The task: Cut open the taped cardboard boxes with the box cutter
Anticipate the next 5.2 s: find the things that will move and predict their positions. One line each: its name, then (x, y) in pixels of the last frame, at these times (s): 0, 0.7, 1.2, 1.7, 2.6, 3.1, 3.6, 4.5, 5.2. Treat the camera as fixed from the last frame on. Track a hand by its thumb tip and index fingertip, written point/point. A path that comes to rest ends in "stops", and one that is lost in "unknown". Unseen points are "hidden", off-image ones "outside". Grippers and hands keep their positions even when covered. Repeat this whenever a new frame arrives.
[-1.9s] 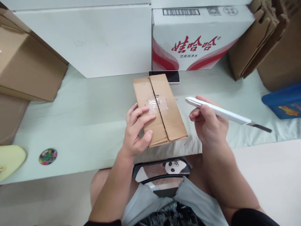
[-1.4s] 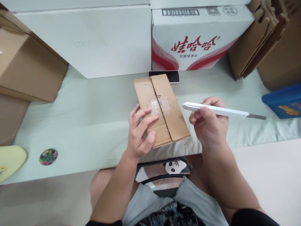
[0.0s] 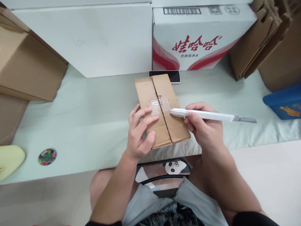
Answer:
small taped cardboard box: (162, 111) (169, 115) (169, 115) (172, 117) (168, 119) (166, 117) (162, 114) (153, 102) (155, 104)
white box cutter: (208, 116) (237, 116) (232, 101) (221, 127) (197, 136) (185, 136) (242, 124) (207, 130) (184, 108)
left hand: (153, 131)/(159, 119) (159, 137)/(166, 124) (159, 137)/(167, 124) (169, 141)/(173, 127) (167, 142)/(171, 127) (167, 142)/(171, 128) (151, 130)/(155, 122) unknown
right hand: (184, 111)/(185, 111) (236, 102)/(226, 109) (225, 106)/(240, 99) (216, 119)/(215, 112) (180, 122)/(181, 118) (177, 122)/(179, 122) (245, 112)/(225, 104) (185, 120)/(185, 113) (177, 116)/(173, 111)

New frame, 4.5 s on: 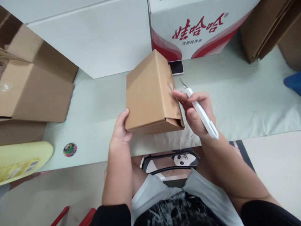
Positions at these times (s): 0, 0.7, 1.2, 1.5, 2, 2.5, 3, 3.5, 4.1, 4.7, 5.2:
small taped cardboard box: (153, 94) (157, 97) (153, 105) (155, 101) (155, 96) (158, 95) (153, 93) (154, 92) (156, 92) (157, 91) (160, 89)
white box cutter: (201, 113) (187, 98) (188, 120) stops
right hand: (186, 109)/(186, 102) (181, 108)/(177, 103) unknown

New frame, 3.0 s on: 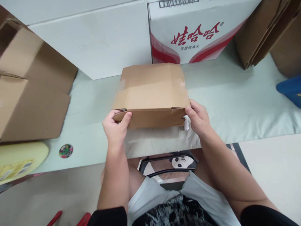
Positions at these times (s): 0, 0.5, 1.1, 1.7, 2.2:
small taped cardboard box: (151, 95) (153, 95) (154, 94) (156, 93) (159, 92)
left hand: (131, 112)/(124, 116) (135, 112)/(129, 114) (137, 112)/(131, 114) (137, 112)/(132, 114) (142, 111)/(138, 113)
right hand: (185, 106)/(181, 113) (186, 103)/(183, 110) (187, 102)/(182, 107) (186, 105)/(183, 106) (190, 100)/(186, 104)

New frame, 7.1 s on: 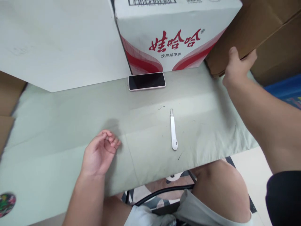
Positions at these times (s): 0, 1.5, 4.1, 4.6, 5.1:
taped cardboard box with torn strip: (5, 132) (5, 132) (139, 165) (132, 141) (131, 129)
left hand: (109, 133)/(108, 137) (96, 144)/(99, 145) (110, 162)/(79, 134) (53, 168)/(9, 145) (36, 189)/(27, 142)

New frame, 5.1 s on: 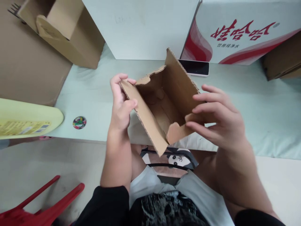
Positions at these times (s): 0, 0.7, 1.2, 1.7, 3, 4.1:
white box cutter: (204, 113) (204, 113) (204, 113) (204, 113) (215, 113) (240, 120)
taped cardboard box with torn strip: (162, 104) (172, 105) (146, 87) (174, 90) (170, 96) (190, 110)
left hand: (135, 99)/(128, 75) (153, 97)/(157, 90) unknown
right hand: (187, 126)/(191, 117) (201, 122)/(184, 109) (182, 132)/(187, 89) (186, 118)/(178, 101) (211, 103)/(207, 95) (201, 105)/(201, 106)

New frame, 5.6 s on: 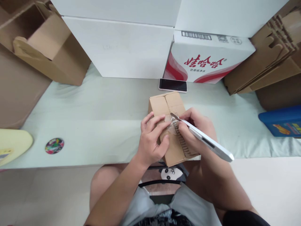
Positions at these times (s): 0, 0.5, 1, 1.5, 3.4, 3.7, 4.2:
white box cutter: (205, 138) (207, 140) (209, 141) (209, 140) (195, 110) stops
taped cardboard box with torn strip: (173, 127) (173, 128) (173, 128) (173, 127) (152, 111) (151, 105) (154, 105)
left hand: (165, 134)/(170, 124) (166, 134)/(170, 124) (165, 134)/(170, 124) (165, 134)/(170, 124) (128, 113)/(127, 108) (122, 109)/(122, 107) (124, 109)/(124, 110)
right hand: (180, 124)/(180, 124) (181, 126)/(183, 126) (182, 127)/(183, 128) (182, 126)/(183, 127) (174, 125)/(170, 126) (175, 123)/(171, 110) (189, 116)/(185, 101)

